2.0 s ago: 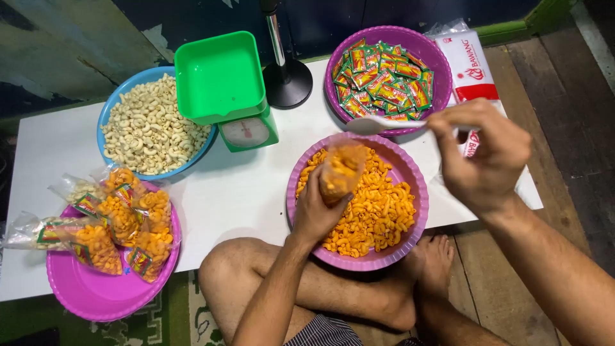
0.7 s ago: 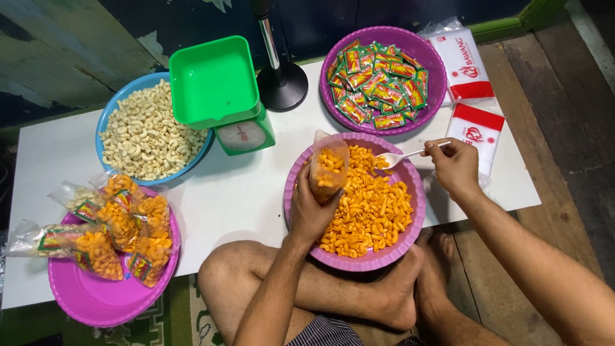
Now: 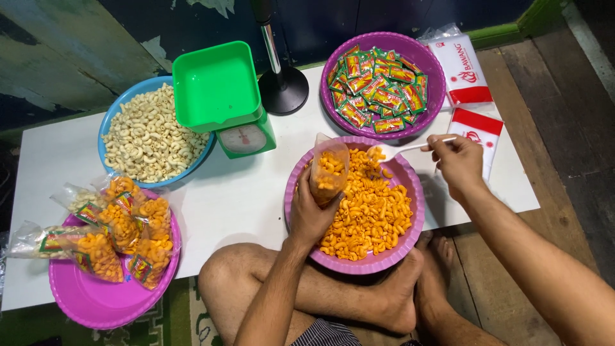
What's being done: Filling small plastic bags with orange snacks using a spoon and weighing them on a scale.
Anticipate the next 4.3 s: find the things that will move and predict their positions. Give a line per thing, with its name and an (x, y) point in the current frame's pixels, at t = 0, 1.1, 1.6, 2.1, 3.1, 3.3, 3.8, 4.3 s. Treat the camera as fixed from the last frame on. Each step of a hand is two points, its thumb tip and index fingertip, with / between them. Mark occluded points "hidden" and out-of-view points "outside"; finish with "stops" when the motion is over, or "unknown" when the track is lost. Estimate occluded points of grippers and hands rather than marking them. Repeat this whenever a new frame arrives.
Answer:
clear plastic bag of orange snacks: (329, 173) (315, 167) (320, 172) (320, 169) (328, 171) (324, 169) (316, 171) (274, 146)
white plastic spoon: (407, 148) (405, 154) (402, 161) (405, 160) (400, 123) (388, 132) (403, 173) (403, 173)
left hand: (344, 197)/(314, 166) (343, 191)/(311, 167) (325, 187)/(302, 164) (332, 189)/(306, 163) (337, 195)/(311, 165) (338, 193)/(310, 164) (336, 197)/(304, 166) (303, 178)/(268, 144)
right hand: (433, 140)/(430, 142) (414, 142)/(416, 144) (415, 152)/(413, 152) (426, 151)/(423, 150) (432, 114)/(431, 111) (411, 126)/(412, 136) (409, 139)/(436, 110) (285, 127)/(286, 123)

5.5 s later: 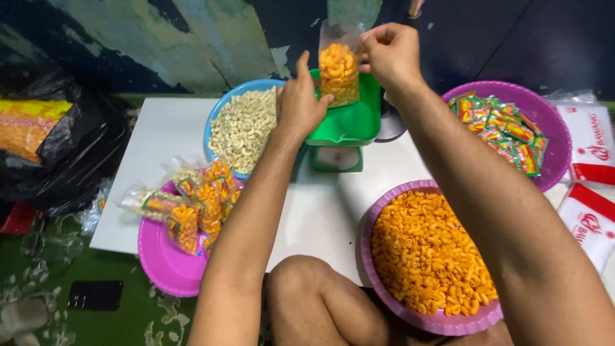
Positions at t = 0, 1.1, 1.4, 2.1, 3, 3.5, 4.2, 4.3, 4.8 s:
clear plastic bag of orange snacks: (339, 67) (344, 65) (345, 63) (341, 62) (469, 225) (442, 220) stops
white plastic spoon: (496, 237) (496, 237) (496, 237) (496, 237) (497, 232) (497, 230) (500, 234) (500, 235) (507, 231)
left hand: (327, 98)/(303, 53) (331, 97)/(307, 57) (354, 92)/(305, 45) (358, 86)/(304, 43) (472, 263)/(461, 212) (454, 253)/(431, 217) (457, 248)/(432, 209) stops
right hand: (364, 38)/(362, 43) (403, 54)/(405, 51) (403, 55)/(405, 53) (417, 60)/(418, 62) (464, 259)/(476, 199) (533, 220)/(537, 222) (536, 234)/(531, 233) (537, 237)/(532, 236) (553, 235)/(547, 235)

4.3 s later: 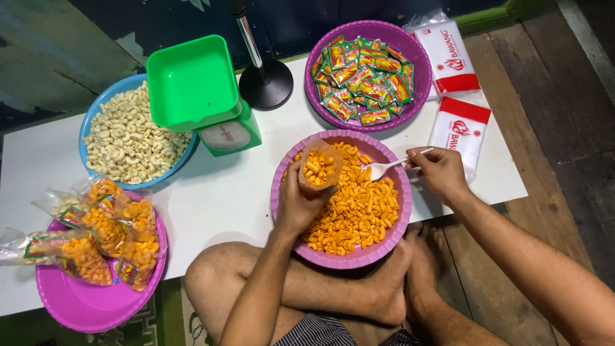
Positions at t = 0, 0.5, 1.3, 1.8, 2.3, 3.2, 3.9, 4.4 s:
clear plastic bag of orange snacks: (319, 168) (320, 168) (331, 173) (319, 167) (322, 168) (323, 167) (330, 166) (318, 167)
white plastic spoon: (397, 162) (400, 157) (407, 139) (385, 153) (401, 150) (386, 156) (387, 123) (389, 160)
right hand: (414, 154)/(410, 154) (423, 148)/(421, 150) (425, 125)/(424, 128) (396, 153)/(392, 151) (426, 143)/(422, 144) (403, 151)/(398, 151) (429, 113)/(425, 109) (412, 148)/(410, 151)

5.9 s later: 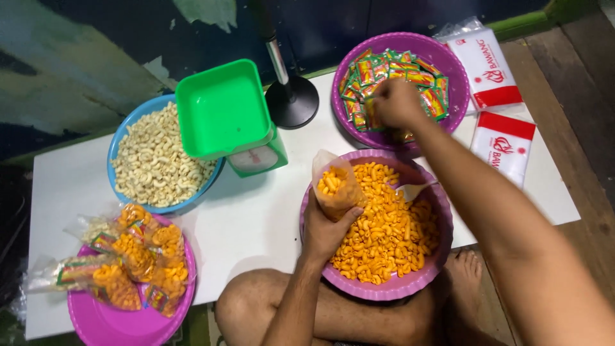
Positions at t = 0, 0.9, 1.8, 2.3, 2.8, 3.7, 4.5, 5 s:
clear plastic bag of orange snacks: (336, 187) (337, 186) (326, 181) (340, 186) (371, 213) stops
green and yellow seasoning sachet: (375, 113) (392, 158) (380, 222) (406, 185) (401, 186) (388, 211) (391, 216) (392, 218)
left hand: (367, 213)/(329, 183) (364, 214)/(329, 184) (355, 205)/(320, 181) (363, 218)/(330, 181) (364, 245)/(364, 201) (363, 226)/(369, 212) (372, 231)/(368, 220) (382, 244)/(366, 219)
right hand: (376, 102)/(375, 98) (403, 150)/(401, 140) (394, 208)/(390, 204) (435, 176)/(418, 159) (434, 173)/(422, 151) (408, 199)/(396, 177) (404, 206)/(399, 182) (406, 209)/(398, 185)

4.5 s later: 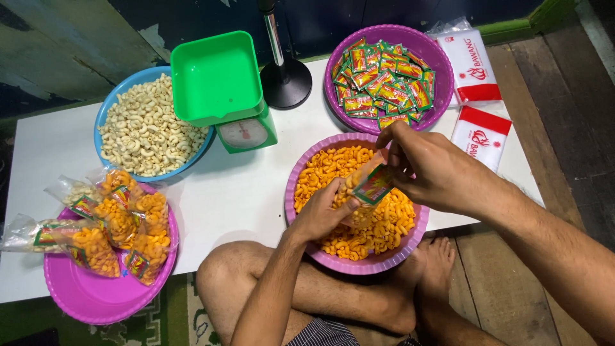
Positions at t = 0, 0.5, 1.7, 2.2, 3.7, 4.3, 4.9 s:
green and yellow seasoning sachet: (375, 185) (376, 187) (360, 188) (359, 191) (369, 184) (370, 179) (370, 193)
left hand: (356, 203)/(353, 196) (365, 216)/(351, 195) (361, 203)/(350, 187) (350, 194)/(359, 183) (358, 210)/(361, 176) (364, 223)/(361, 174) (361, 215)/(357, 175)
right hand: (388, 177)/(384, 153) (389, 180)/(383, 155) (376, 186)/(373, 168) (365, 195)/(368, 173) (379, 179)/(371, 175) (381, 170)/(374, 168) (382, 177)/(380, 179)

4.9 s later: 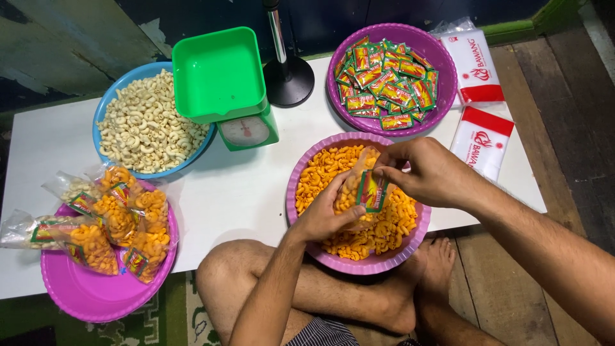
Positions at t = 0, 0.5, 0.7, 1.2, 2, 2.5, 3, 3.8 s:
clear plastic bag of orange snacks: (358, 192) (359, 195) (360, 199) (358, 195) (362, 187) (359, 185) (346, 181) (341, 189)
green and yellow seasoning sachet: (373, 191) (372, 192) (371, 194) (371, 194) (375, 198) (366, 203) hidden hidden
left hand: (363, 214)/(359, 173) (370, 231)/(363, 171) (364, 223)/(363, 172) (366, 223)/(360, 165) (364, 207)/(359, 165) (378, 219)/(355, 169) (359, 201)/(331, 168) (368, 196)/(335, 175)
right hand: (385, 176)/(383, 177) (378, 180)/(380, 185) (379, 183)/(376, 186) (378, 183)/(382, 186) (388, 180)/(389, 181) (380, 192)/(377, 195) (373, 205)/(371, 199) (357, 189)/(369, 202)

